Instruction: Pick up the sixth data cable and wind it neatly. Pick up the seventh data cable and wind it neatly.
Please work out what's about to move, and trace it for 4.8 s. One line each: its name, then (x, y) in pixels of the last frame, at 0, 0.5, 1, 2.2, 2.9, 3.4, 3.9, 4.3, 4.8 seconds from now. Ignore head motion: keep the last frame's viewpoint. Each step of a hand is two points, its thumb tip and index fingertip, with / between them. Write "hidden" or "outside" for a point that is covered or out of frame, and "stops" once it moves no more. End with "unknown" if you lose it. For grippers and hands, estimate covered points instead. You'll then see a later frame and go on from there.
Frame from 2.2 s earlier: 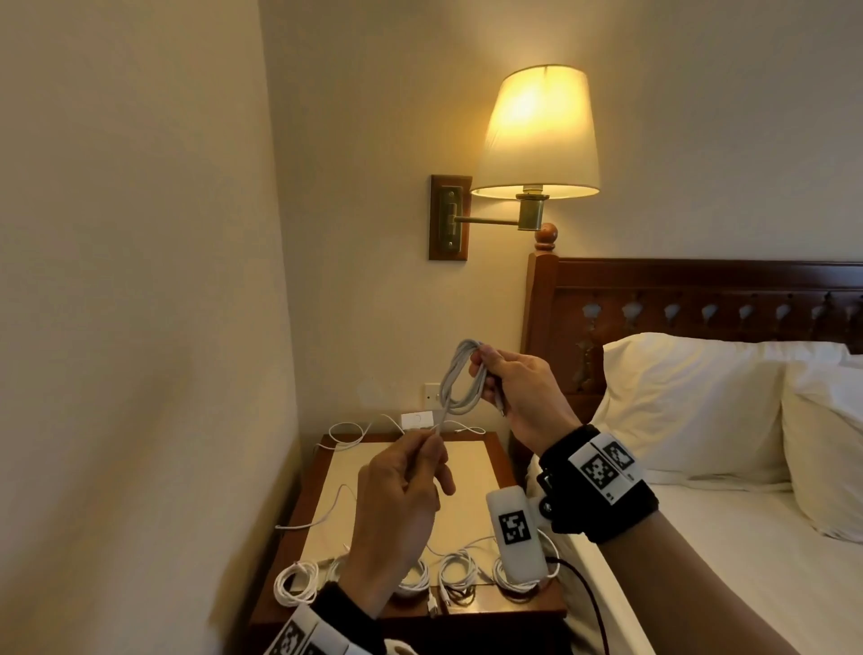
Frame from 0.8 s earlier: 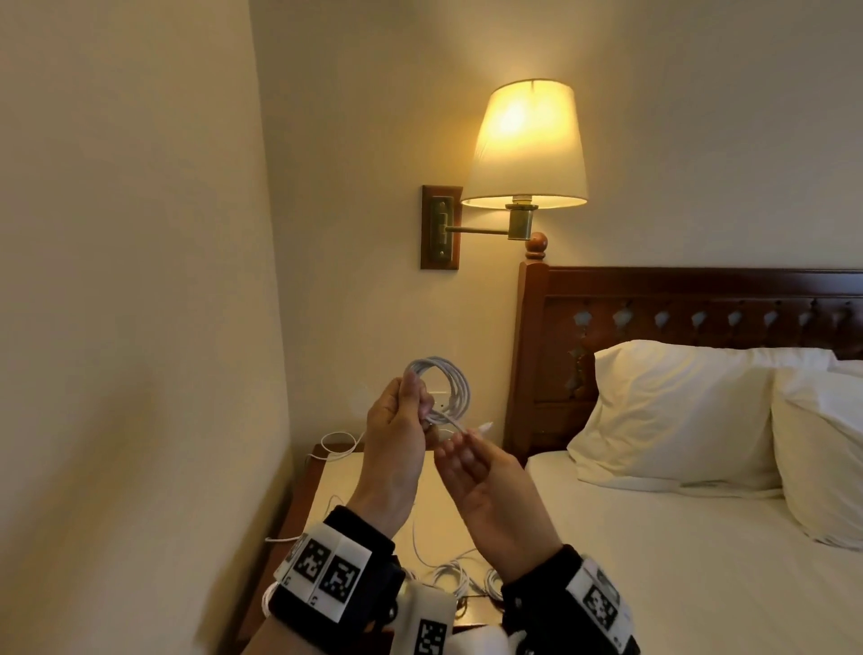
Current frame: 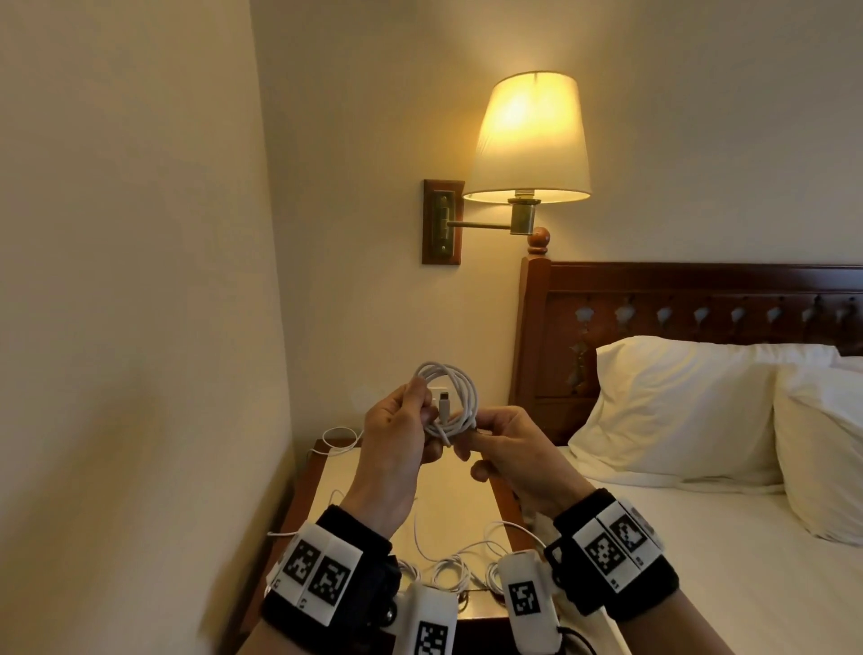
white data cable: (446, 400) (447, 412) (431, 409) (443, 429) (478, 485) (479, 497) (479, 505) stops
left hand: (424, 378)/(436, 412) (426, 392)/(443, 426) (410, 394)/(422, 413) (430, 424)/(435, 431) (466, 482)/(461, 488) unknown
right hand: (451, 429)/(436, 430) (439, 430)/(428, 431) (463, 408)/(453, 388) (479, 426)/(468, 418) (506, 525)/(515, 502) unknown

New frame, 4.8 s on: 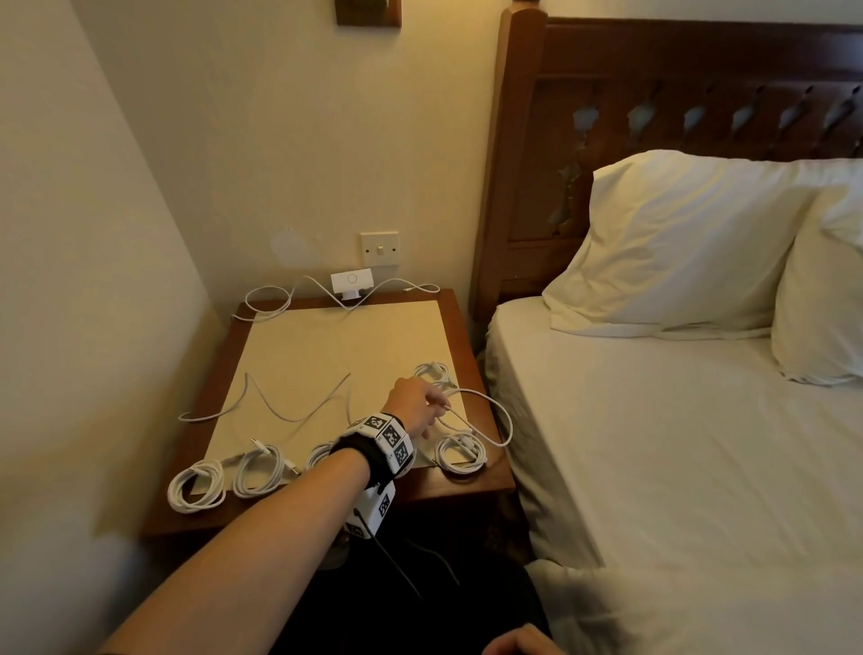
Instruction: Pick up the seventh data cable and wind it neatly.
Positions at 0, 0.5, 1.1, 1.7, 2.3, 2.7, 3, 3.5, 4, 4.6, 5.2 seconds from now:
white data cable: hidden hidden outside outside hidden outside (42, 189) (205, 311) (261, 318) (191, 379) (137, 450)

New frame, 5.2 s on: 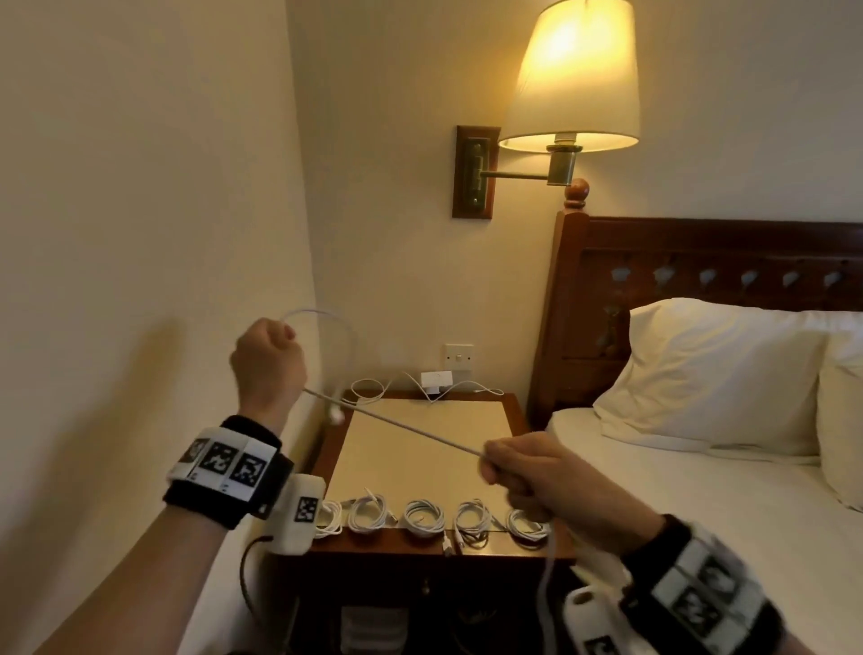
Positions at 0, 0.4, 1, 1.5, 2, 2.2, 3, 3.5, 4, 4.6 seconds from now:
white data cable: (398, 424) (460, 369) (406, 372) (447, 379) (458, 397) (469, 364) (467, 405) (486, 356) (529, 381) (490, 383)
left hand: (270, 337)/(294, 338) (323, 331)/(292, 360) (294, 344)/(295, 377) (414, 366)/(413, 396) (449, 379)/(451, 344) (454, 357)/(461, 379) (420, 370)/(414, 314) (425, 401)/(425, 424) (534, 365)/(523, 394) (485, 325)/(488, 352)
right hand: (489, 435)/(487, 479) (475, 355)/(484, 394) (508, 390)/(523, 426) (487, 376)/(495, 413) (487, 369)/(495, 404) (482, 349)/(487, 382) (519, 354)/(522, 382) (582, 310)/(567, 319) (518, 332)/(499, 361) (512, 333)/(495, 350)

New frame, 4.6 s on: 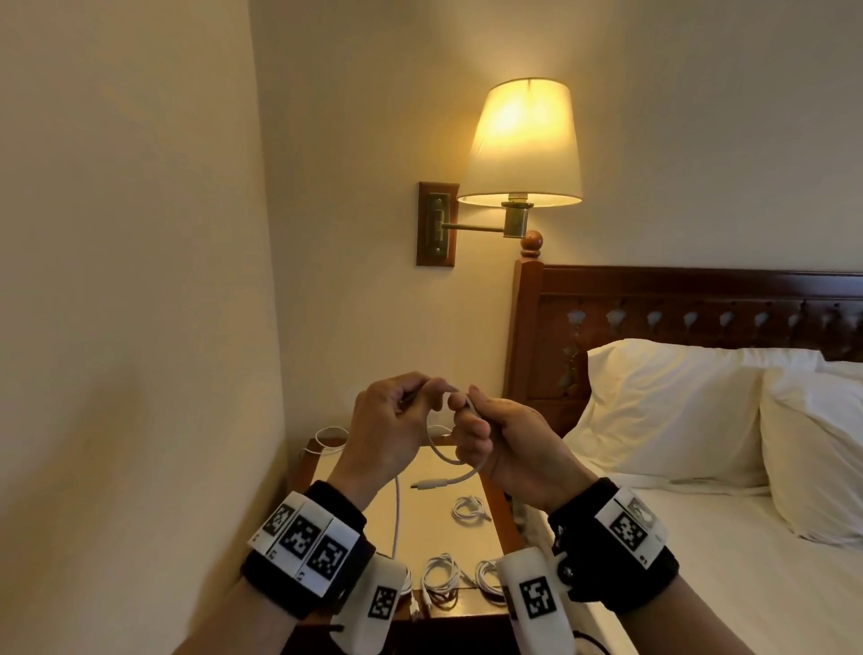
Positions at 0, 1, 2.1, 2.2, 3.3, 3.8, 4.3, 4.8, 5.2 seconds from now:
white data cable: (448, 439) (472, 409) (450, 484) (464, 486) (426, 513) (462, 476) (447, 498) (439, 499) (483, 467)
left hand: (442, 380)/(446, 407) (490, 439)/(481, 461) (376, 494)/(374, 527) (373, 542)/(367, 574) (393, 485)/(390, 519) (439, 572)/(418, 600) (434, 459)/(429, 483) (416, 455)/(412, 482) (411, 546)/(397, 580)
right hand: (468, 388)/(452, 405) (476, 381)/(457, 410) (477, 444)/(472, 455) (486, 444)/(479, 458) (444, 465)/(431, 484) (472, 432)/(454, 458) (449, 457)/(426, 488) (458, 454)/(438, 477) (497, 426)/(483, 447)

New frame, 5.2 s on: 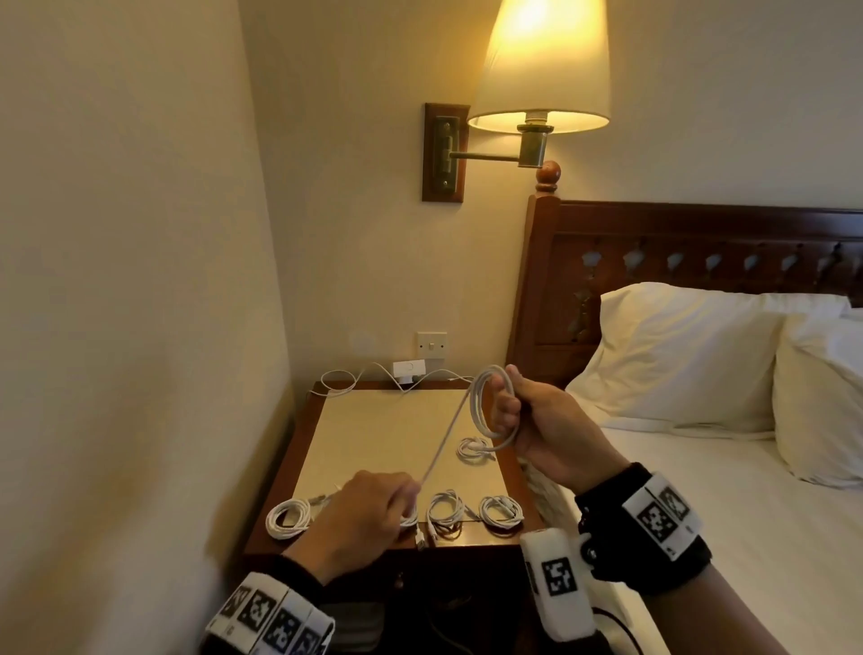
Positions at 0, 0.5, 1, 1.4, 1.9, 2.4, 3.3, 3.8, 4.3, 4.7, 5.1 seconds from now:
white data cable: (492, 406) (465, 433) (455, 457) (448, 446) (434, 427) (445, 430) (444, 414) (454, 404) (498, 377) (452, 422) (465, 415)
left hand: (417, 483)/(403, 514) (488, 443)/(464, 441) (460, 407)/(445, 415) (444, 397)/(453, 423) (424, 387)/(432, 414) (427, 387)/(432, 428) (420, 370)/(434, 405) (417, 385)/(431, 401) (412, 452)/(410, 464) (448, 396)/(447, 401) (405, 395)/(408, 410)
right hand: (508, 365)/(493, 386) (459, 396)/(443, 428) (455, 401)/(443, 435) (457, 389)/(453, 419) (463, 426)/(466, 439) (445, 437)/(470, 447) (470, 462)/(440, 432) (494, 386)/(468, 395) (531, 359)/(503, 374) (469, 394)/(448, 421) (499, 378)/(484, 402)

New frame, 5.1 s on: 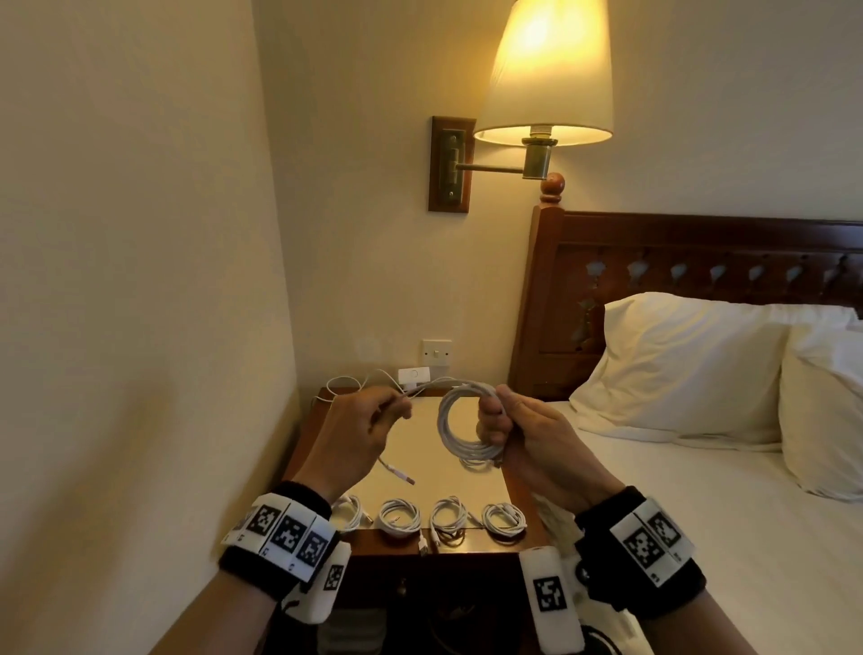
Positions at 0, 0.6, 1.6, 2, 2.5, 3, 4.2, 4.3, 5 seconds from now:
white data cable: (468, 421) (473, 398) (457, 411) (457, 405) (477, 348) (456, 368) (432, 365) (437, 369) (450, 396)
left hand: (410, 400)/(413, 416) (388, 397)/(435, 419) (425, 401)/(444, 411) (463, 413)/(467, 425) (438, 449)/(447, 478) (390, 328)/(420, 363) (400, 332)/(412, 367) (406, 335)/(415, 372) (420, 356)/(424, 395)
right hand: (502, 385)/(487, 408) (514, 368)/(502, 388) (491, 380)/(478, 400) (490, 371)/(474, 391) (515, 317)/(498, 330) (480, 326)/(472, 350) (489, 399)/(468, 393) (502, 388)/(485, 384) (477, 382)/(460, 379)

